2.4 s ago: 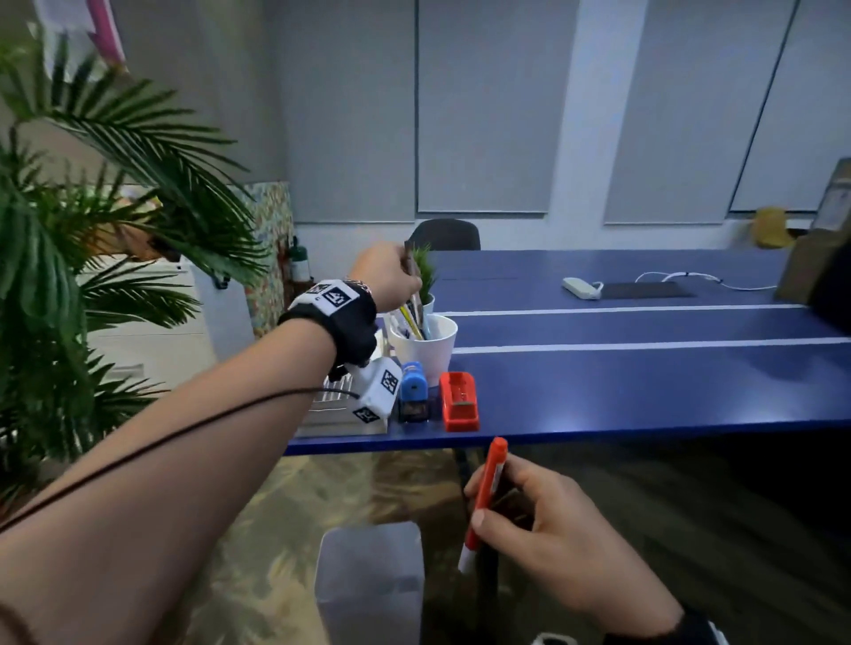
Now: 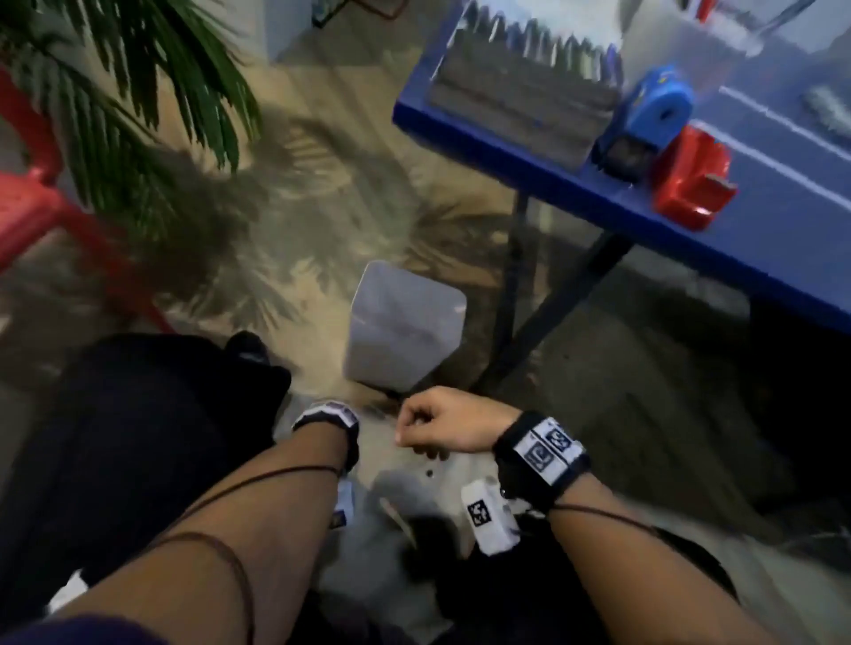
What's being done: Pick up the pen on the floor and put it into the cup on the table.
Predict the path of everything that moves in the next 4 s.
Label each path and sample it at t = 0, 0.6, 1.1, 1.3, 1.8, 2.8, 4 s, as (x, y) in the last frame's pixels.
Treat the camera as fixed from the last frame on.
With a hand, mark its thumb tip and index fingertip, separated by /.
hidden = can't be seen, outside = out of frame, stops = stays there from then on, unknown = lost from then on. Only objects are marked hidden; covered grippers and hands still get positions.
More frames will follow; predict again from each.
white pen: (398, 521) (398, 521) (375, 389) (370, 387) (373, 394) (763, 452) outside
green marker with black cap: hidden (406, 402) (406, 402) (407, 416) (401, 423) (469, 359) outside
left hand: (355, 412)/(347, 408) (370, 456)/(363, 455) (381, 439)/(382, 423) (373, 435)/(375, 432) (364, 446)/(368, 434) (427, 363)/(414, 361) outside
right hand: (396, 438)/(406, 444) (409, 426)/(416, 432) (403, 429)/(411, 422) (413, 443)/(414, 444) (408, 447)/(403, 442) (467, 356)/(465, 359) outside

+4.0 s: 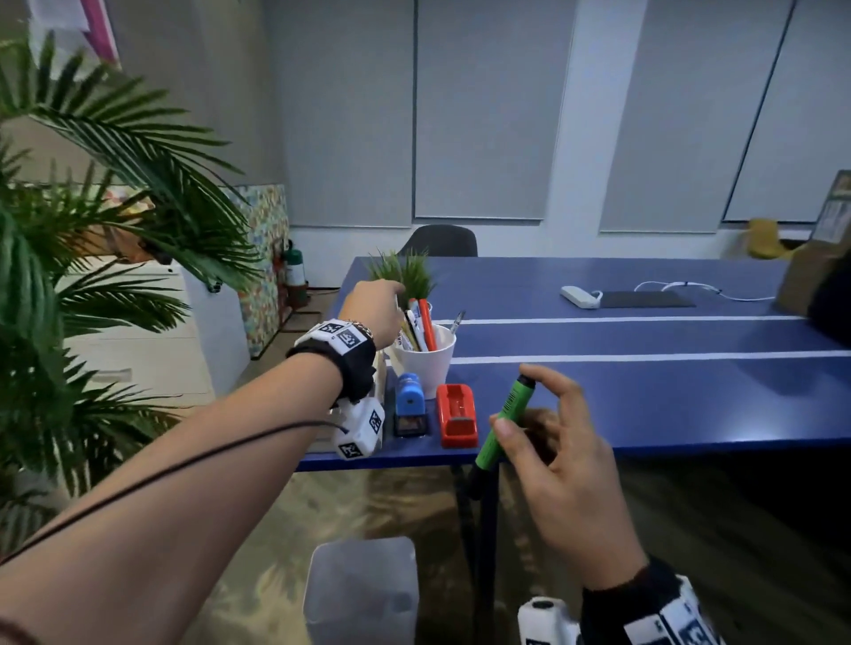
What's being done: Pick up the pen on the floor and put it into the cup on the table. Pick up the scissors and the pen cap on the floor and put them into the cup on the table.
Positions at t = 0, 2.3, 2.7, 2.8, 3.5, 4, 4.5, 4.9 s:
green marker with black cap: (501, 431) (399, 334) stops
right hand: (499, 424)/(519, 374) (300, 615)/(316, 621) outside outside outside outside outside outside

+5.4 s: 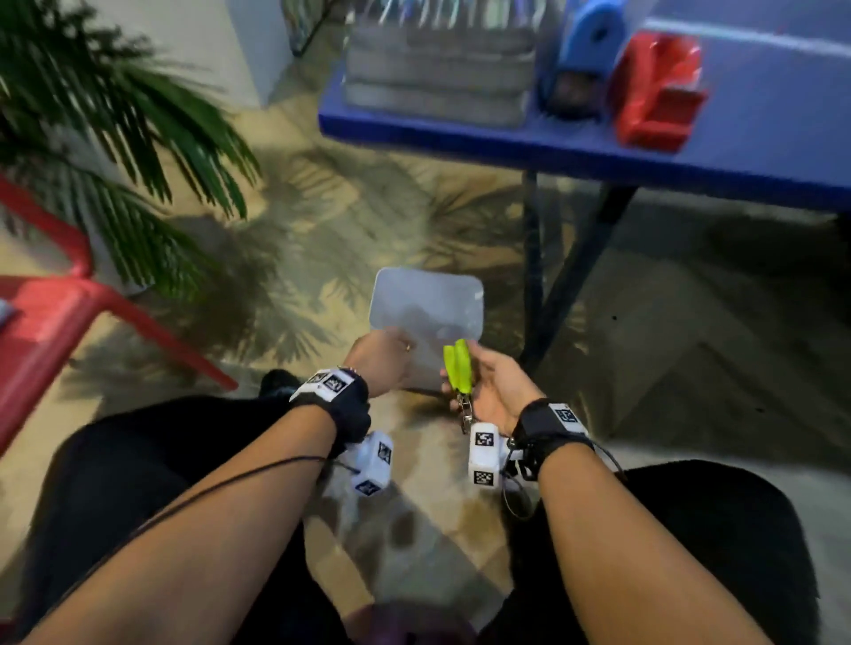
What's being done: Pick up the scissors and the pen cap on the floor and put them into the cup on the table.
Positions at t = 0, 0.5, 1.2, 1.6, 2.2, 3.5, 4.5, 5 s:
lime-green handled scissors: (460, 376) (659, 207) outside outside hidden hidden hidden hidden
short orange pencil: (408, 346) (597, 98) hidden hidden hidden hidden hidden hidden
small white cap: (367, 461) (367, 461) (367, 461) (367, 461) (367, 461) (367, 461) (367, 461) (379, 442)
left hand: (396, 362)/(417, 355) (584, 82)/(613, 38) outside outside unknown
right hand: (466, 341)/(444, 358) (745, 222)/(709, 111) outside outside unknown

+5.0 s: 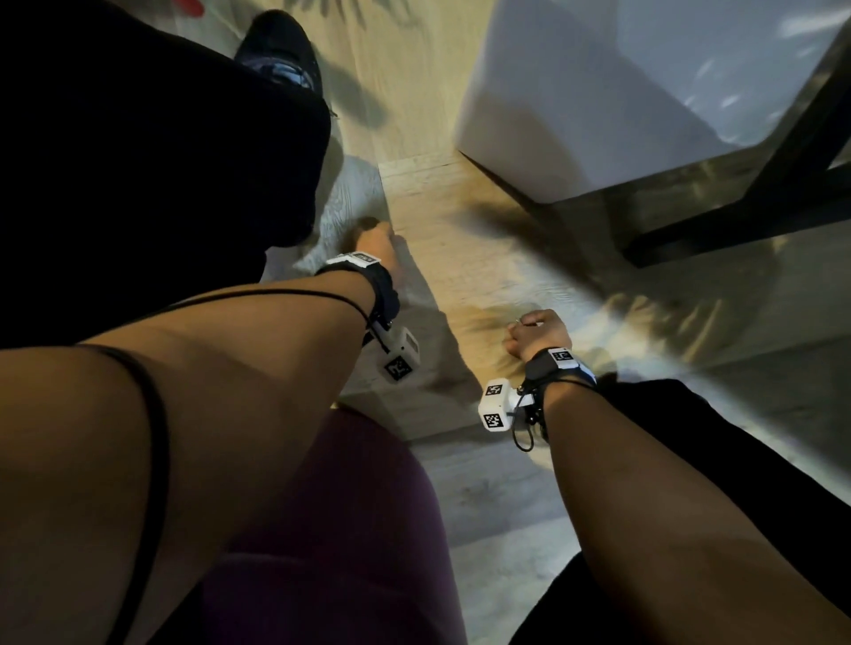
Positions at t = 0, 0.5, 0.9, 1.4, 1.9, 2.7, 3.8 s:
small white cap: (407, 243) (451, 230) (514, 210) hidden hidden hidden hidden
small black binder clip: (513, 323) (493, 305) (598, 280) hidden hidden hidden hidden
left hand: (390, 266)/(387, 243) (395, 269)/(391, 259) (505, 229)/(504, 209) unknown
right hand: (509, 328)/(520, 323) (493, 320)/(497, 310) (586, 280)/(619, 276) unknown

